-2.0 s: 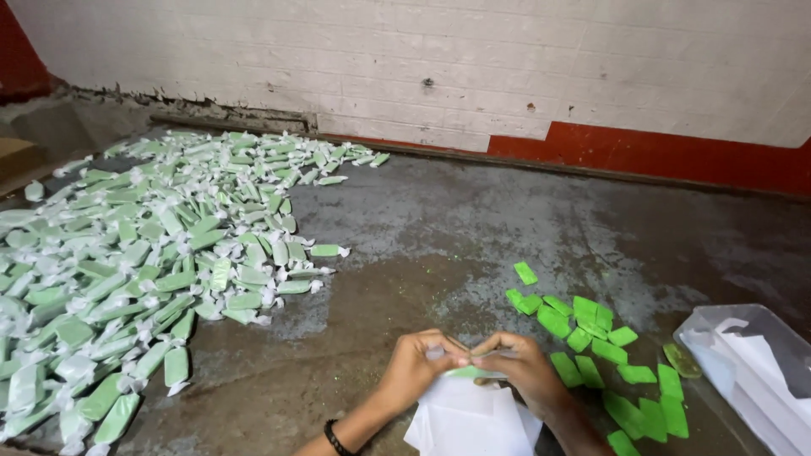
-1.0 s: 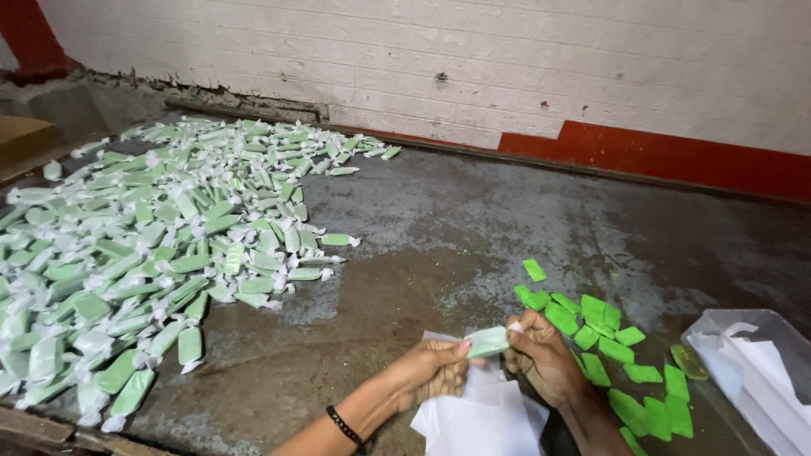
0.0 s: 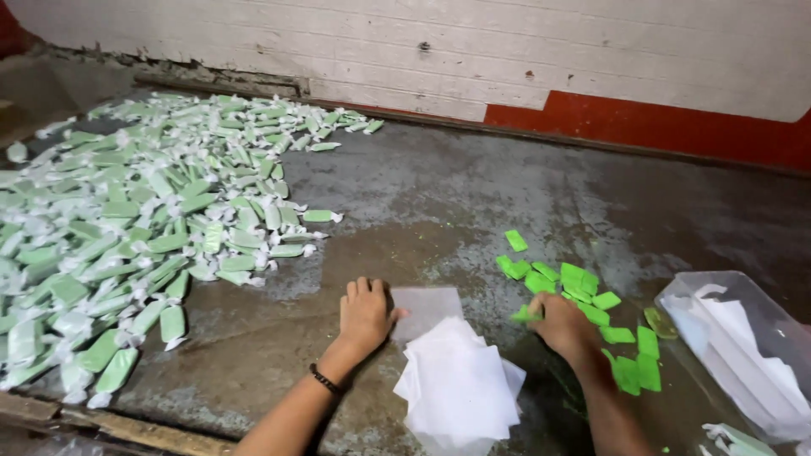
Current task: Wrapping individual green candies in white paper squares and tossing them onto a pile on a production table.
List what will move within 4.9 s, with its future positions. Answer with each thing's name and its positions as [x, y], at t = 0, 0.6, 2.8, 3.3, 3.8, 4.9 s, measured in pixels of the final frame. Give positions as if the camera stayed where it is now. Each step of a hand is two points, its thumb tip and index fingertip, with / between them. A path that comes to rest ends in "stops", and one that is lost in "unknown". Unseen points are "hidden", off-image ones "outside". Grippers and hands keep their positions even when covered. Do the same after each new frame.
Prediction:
green candy: [523, 314] [440, 311] [445, 284] [445, 289] [442, 292] [450, 317]
white paper square: [426, 312] [435, 310] [425, 279] [422, 285] [421, 294] [450, 323]
left hand: [407, 311]/[381, 295] [433, 300]/[425, 280] [441, 294]/[435, 290] [442, 294]/[445, 286] [443, 300]/[448, 290] [442, 321]/[443, 311]
right hand: [530, 321]/[532, 312] [462, 316]/[460, 290] unknown

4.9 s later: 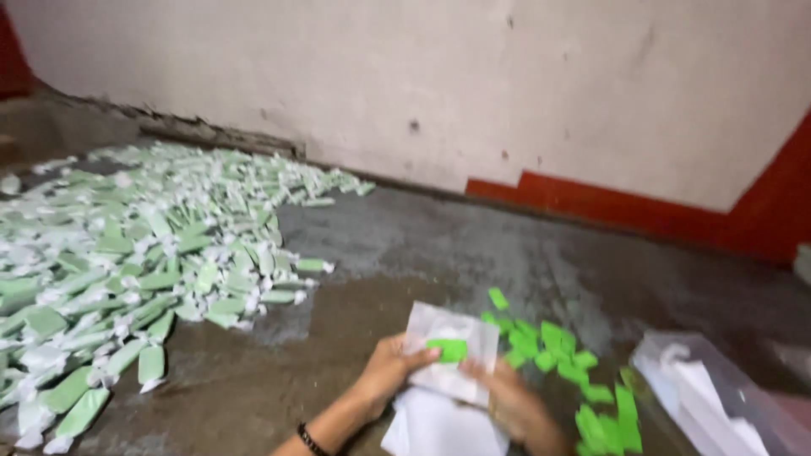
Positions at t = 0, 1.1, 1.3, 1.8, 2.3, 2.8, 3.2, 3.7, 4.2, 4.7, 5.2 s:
green candy: [446, 350] [455, 364] [467, 367] [453, 362] [474, 370] [465, 384] [465, 368] [474, 395] hidden hidden hidden
white paper square: [450, 351] [457, 368] [468, 369] [459, 358] [477, 359] [465, 380] [461, 368] [474, 395] hidden hidden hidden
green candy: hidden [519, 354] [519, 354] [519, 354] [519, 354] [519, 354] [519, 354] [519, 354] [520, 381] [528, 358] [453, 398]
white paper square: hidden hidden hidden hidden hidden hidden hidden hidden [443, 412] [441, 397] [453, 376]
left hand: [439, 352]/[439, 344] [448, 363]/[446, 348] [429, 345]/[436, 343] [447, 359]/[435, 360] [438, 344]/[411, 302] [458, 391]/[459, 378] [452, 379]/[457, 355] [456, 400]/[453, 397] [428, 399]/[423, 390] [418, 364]/[421, 366] [457, 381]/[457, 354]
right hand: [465, 358]/[460, 346] [472, 374]/[470, 357] [480, 376]/[476, 373] [489, 370]/[478, 350] [485, 368]/[503, 326] [472, 381]/[471, 375] [485, 368]/[479, 364] [485, 373]/[488, 373] [532, 379]/[513, 374] [525, 372]/[526, 359] [460, 400]/[454, 394]

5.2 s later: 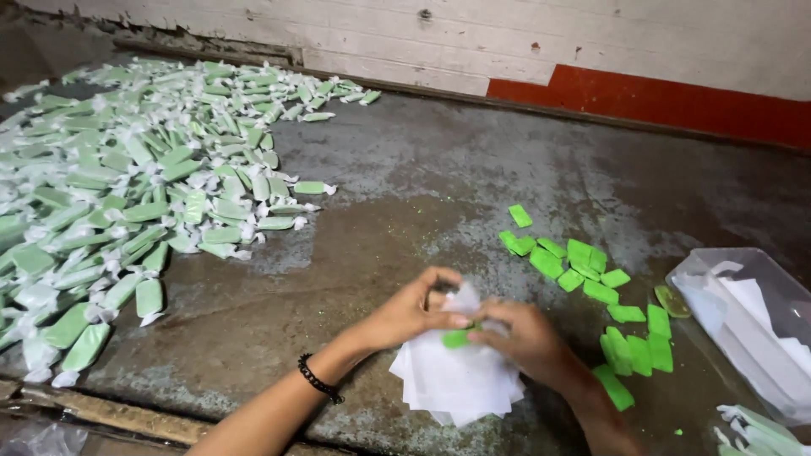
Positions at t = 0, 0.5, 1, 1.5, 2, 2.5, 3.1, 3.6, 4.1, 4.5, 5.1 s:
green candy: [457, 337] [483, 279] [461, 306] [464, 301] [465, 301] [472, 316] [480, 299] [488, 327] hidden hidden hidden
white paper square: [461, 310] [471, 296] [462, 297] [468, 298] [476, 294] [469, 313] [473, 299] [487, 328] hidden hidden hidden
green candy: [570, 280] [570, 280] [570, 280] [570, 280] [570, 280] [570, 280] [570, 280] [570, 280] [571, 282] [572, 284] [466, 309]
white paper square: hidden hidden hidden hidden hidden hidden hidden hidden [460, 331] [445, 309] [453, 311]
left hand: [464, 317]/[465, 287] [449, 290]/[449, 273] [459, 306]/[459, 282] [454, 293]/[458, 295] [462, 299]/[451, 298] [469, 306]/[466, 288] [461, 315]/[468, 289] [467, 336]/[460, 335] [434, 325]/[427, 310] [424, 282]/[424, 290] [457, 311]/[453, 280]
right hand: [471, 334]/[463, 328] [499, 292]/[497, 285] [478, 306]/[485, 288] [480, 310]/[473, 299] [488, 307]/[484, 301] [481, 308]/[480, 295] [508, 294]/[504, 293] [501, 307]/[503, 304] [549, 296]/[552, 272] [566, 287]/[565, 282] [487, 298]/[487, 292]

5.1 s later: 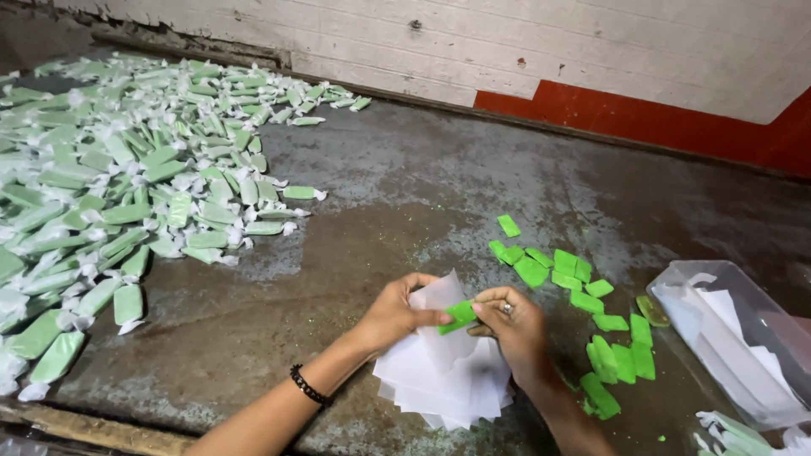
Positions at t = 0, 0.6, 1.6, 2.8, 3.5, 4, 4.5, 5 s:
green candy: [457, 317] [454, 327] [475, 307] [479, 321] [476, 309] hidden hidden hidden
white paper square: [444, 319] [457, 327] [474, 306] [475, 319] [475, 309] hidden hidden hidden
green candy: [587, 301] [587, 301] [587, 301] [587, 301] [587, 301] [567, 296] [552, 291] [509, 282]
white paper square: hidden hidden hidden hidden hidden [431, 344] [438, 345] [440, 322]
left hand: [448, 319]/[444, 288] [444, 329]/[450, 283] [415, 284]/[424, 268] [466, 343]/[462, 321] [459, 314]/[452, 332] [401, 249]/[388, 217] [410, 316]/[408, 292] [414, 292]/[409, 297]
right hand: [477, 306]/[477, 300] [476, 327]/[465, 317] [489, 320]/[484, 311] [488, 312]/[482, 307] [504, 292]/[510, 299] [541, 274]/[529, 270] [556, 310]/[558, 293] [517, 302]/[522, 274]

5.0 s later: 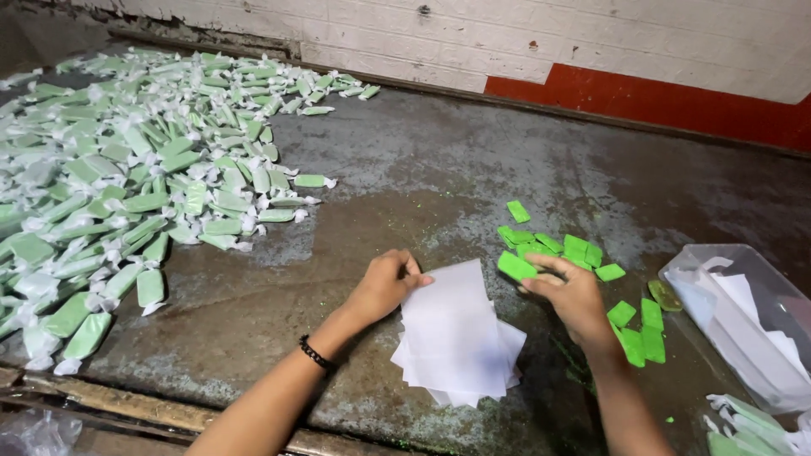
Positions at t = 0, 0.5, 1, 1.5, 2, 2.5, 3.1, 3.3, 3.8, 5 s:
green candy: [516, 266] [461, 309] [480, 292] [473, 291] [471, 289] [472, 292] [462, 295] [457, 286] [473, 311] [488, 308]
white paper square: [446, 304] [457, 307] [448, 295] [462, 294] [468, 289] [469, 291] [471, 291] [463, 281] [474, 307] [489, 308]
left hand: [421, 277]/[417, 281] [445, 283]/[429, 284] [425, 262]/[418, 265] [454, 283]/[446, 267] [455, 287]/[450, 258] [449, 283]/[450, 250] [459, 292]/[452, 289] [448, 281]/[442, 279] [462, 309]/[467, 298] [461, 321]/[464, 315]
right hand: [524, 285]/[530, 258] [474, 309]/[474, 293] [497, 294]/[495, 288] [484, 291]/[483, 283] [479, 292]/[482, 288] [477, 289]/[482, 291] [483, 301]/[482, 286] [505, 282]/[507, 259] [476, 302]/[474, 292] [504, 289]/[502, 291]

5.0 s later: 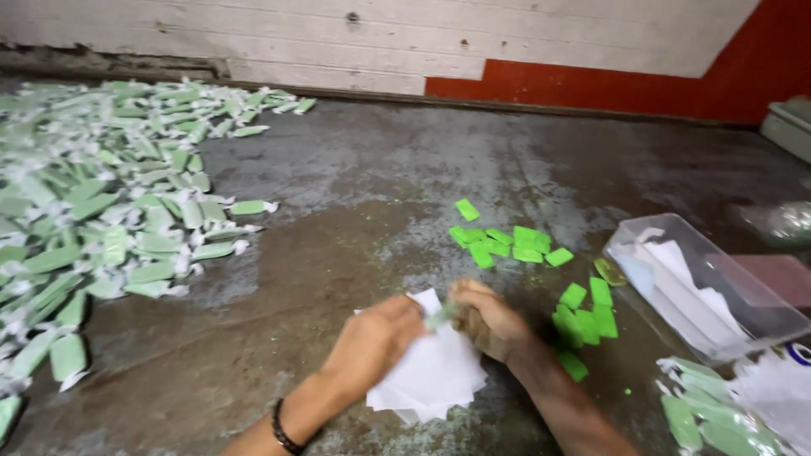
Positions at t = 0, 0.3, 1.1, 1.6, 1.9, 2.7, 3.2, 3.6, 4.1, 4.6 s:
green candy: hidden hidden [459, 295] [422, 319] [416, 309] [426, 313] [433, 313] [410, 306] [439, 310] [434, 303]
white paper square: hidden [412, 333] [405, 312] [420, 312] [416, 305] [429, 306] [435, 312] [416, 296] [435, 307] [434, 303]
left hand: [416, 332]/[419, 326] [390, 300]/[372, 282] [390, 305]/[389, 295] [420, 333]/[413, 298] [407, 308]/[397, 268] [416, 317]/[408, 266] [430, 332]/[430, 318] [415, 310]/[400, 302] [427, 333]/[425, 306] [412, 316]/[418, 311]
right hand: [459, 291]/[457, 293] [539, 293]/[551, 291] [482, 287]/[474, 289] [437, 308]/[435, 292] [433, 307]/[434, 295] [438, 311]/[435, 301] [448, 309]/[446, 301] [451, 301]/[449, 266] [451, 298]/[444, 296] [461, 290]/[456, 291]

